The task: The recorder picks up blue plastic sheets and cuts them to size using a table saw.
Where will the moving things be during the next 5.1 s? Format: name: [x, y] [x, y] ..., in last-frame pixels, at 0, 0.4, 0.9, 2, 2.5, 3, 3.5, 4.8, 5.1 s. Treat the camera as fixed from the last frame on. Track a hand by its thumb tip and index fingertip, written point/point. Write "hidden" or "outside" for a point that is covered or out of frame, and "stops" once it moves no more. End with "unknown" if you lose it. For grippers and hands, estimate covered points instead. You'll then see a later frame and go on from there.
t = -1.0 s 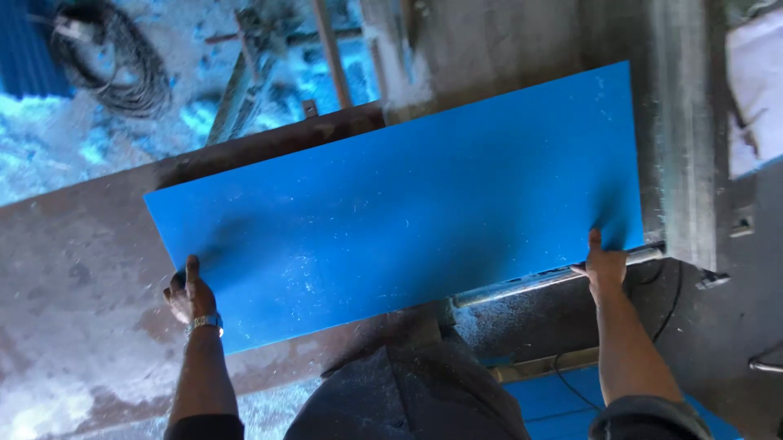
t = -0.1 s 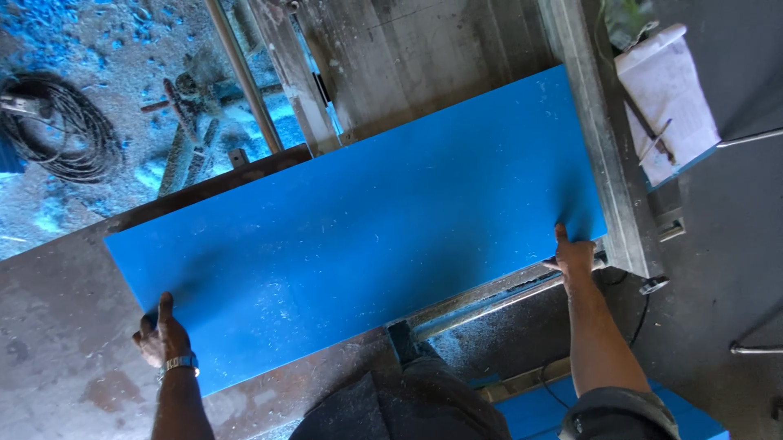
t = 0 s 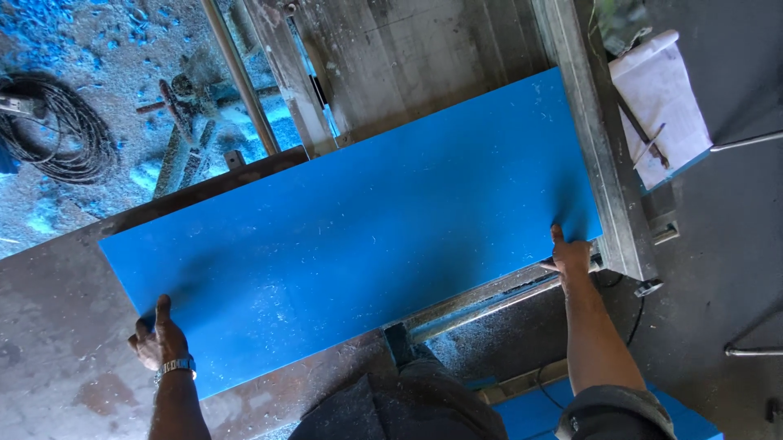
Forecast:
blue plastic sheet: [366, 235] [370, 233] [368, 235] [358, 238] [348, 237] [369, 233] [354, 242] [370, 233] [370, 232]
rusty metal sliding saw table: [69, 343] [69, 343] [69, 343] [69, 343] [69, 343] [69, 343] [79, 356] [64, 366] [63, 366]
left hand: [167, 298]/[142, 321] [190, 306]/[142, 318] [291, 367]/[242, 327] [296, 365]/[248, 318] [295, 365]/[253, 315] [299, 367]/[256, 318] stops
right hand: [553, 224]/[568, 231] [548, 235]/[582, 236] [467, 295]/[477, 240] [470, 284]/[484, 231] [463, 287]/[471, 238] [467, 289]/[475, 243] stops

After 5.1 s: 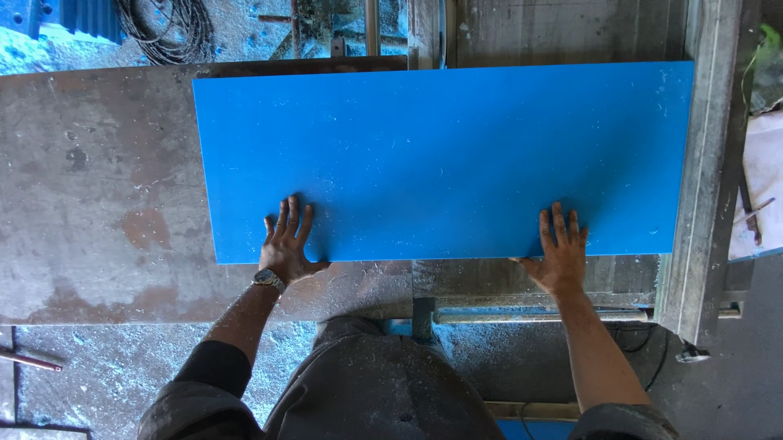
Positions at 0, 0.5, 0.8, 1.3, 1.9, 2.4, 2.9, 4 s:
rusty metal sliding saw table: [113, 196] [112, 196] [114, 195] [121, 195] [152, 192] [150, 193] [134, 199] [178, 255]

